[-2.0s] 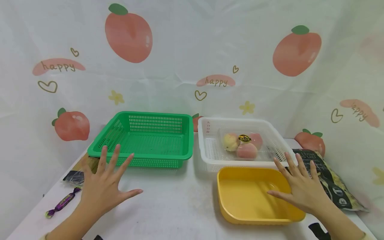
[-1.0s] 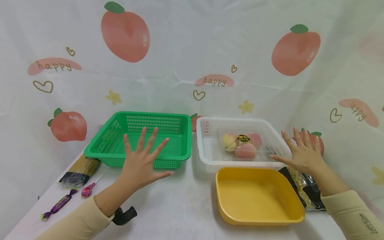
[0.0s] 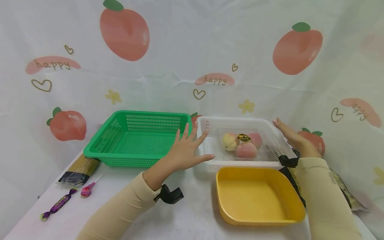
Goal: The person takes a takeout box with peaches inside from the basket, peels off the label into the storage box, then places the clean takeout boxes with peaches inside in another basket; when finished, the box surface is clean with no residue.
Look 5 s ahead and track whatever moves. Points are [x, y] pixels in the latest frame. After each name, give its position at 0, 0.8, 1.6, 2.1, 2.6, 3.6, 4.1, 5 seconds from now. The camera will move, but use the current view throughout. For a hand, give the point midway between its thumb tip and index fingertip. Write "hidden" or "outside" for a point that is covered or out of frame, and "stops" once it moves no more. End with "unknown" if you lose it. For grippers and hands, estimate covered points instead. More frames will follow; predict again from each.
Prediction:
clear plastic box of peaches: [242, 144] [242, 144] [242, 144] [243, 144] [243, 143] [241, 141] [238, 134] [235, 128]
black and yellow label sticker: [244, 137] [244, 137] [244, 137] [244, 137] [244, 137] [242, 134] [239, 126] [229, 121]
right hand: [276, 120] [275, 139] stops

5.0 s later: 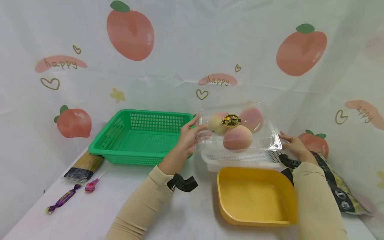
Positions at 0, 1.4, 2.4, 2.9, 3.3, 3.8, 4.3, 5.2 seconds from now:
clear plastic box of peaches: [236, 128] [191, 175] [174, 199] stops
black and yellow label sticker: [231, 121] [189, 167] [174, 191] [173, 189] [176, 187] stops
left hand: [200, 119] [151, 160] [138, 181] [138, 181] [142, 180] [151, 171] stops

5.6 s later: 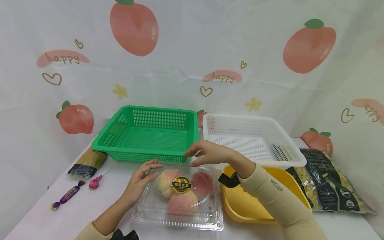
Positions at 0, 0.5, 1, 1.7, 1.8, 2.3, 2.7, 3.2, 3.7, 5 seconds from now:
black and yellow label sticker: [181, 185] [181, 185] [181, 185] [181, 185] [181, 185] [181, 183] [181, 182] [184, 175] [195, 175] [232, 180]
right hand: [185, 162] [175, 177] [174, 181] [178, 180] [178, 180] [177, 179] [178, 177] [182, 171] [193, 169] [231, 176]

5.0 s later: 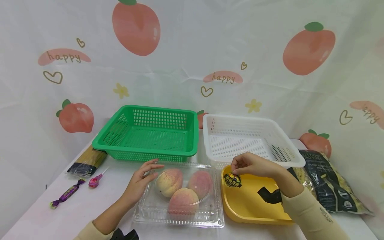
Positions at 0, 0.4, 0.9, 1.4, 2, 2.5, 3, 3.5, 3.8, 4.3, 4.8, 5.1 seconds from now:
black and yellow label sticker: [232, 180] [237, 185] [240, 189] [242, 195] [240, 194] [238, 193] [238, 193] [238, 193] [238, 193] [238, 193] [238, 193] hidden
right hand: [231, 176] [239, 180] [243, 185] [243, 190] [240, 189] [238, 184] [223, 168] [205, 154] [196, 144] [188, 125] [188, 114] [186, 108]

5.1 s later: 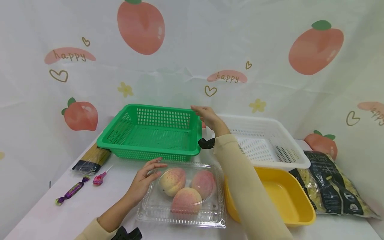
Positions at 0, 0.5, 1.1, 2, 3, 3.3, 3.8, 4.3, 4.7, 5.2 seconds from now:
clear plastic box of peaches: [184, 193] [184, 193] [185, 193] [178, 196] [149, 191] [141, 179] [142, 147] [149, 129] [154, 122] [156, 122]
left hand: [161, 171] [161, 170] [156, 174] [142, 186] [97, 190] [87, 180] [90, 149] [106, 123] [115, 115] [122, 112]
right hand: [190, 108] [189, 112] [195, 119] stops

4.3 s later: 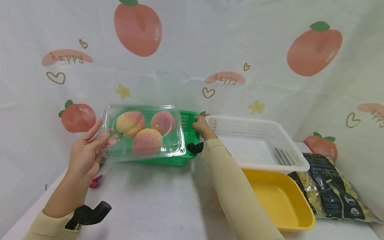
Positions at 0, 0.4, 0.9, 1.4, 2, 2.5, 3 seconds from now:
clear plastic box of peaches: [144, 131] [149, 124] [152, 124] [156, 126] [160, 131] [164, 134] [165, 135]
left hand: [100, 125] [110, 117] [117, 114] [126, 115] [134, 119] [137, 125] [139, 129]

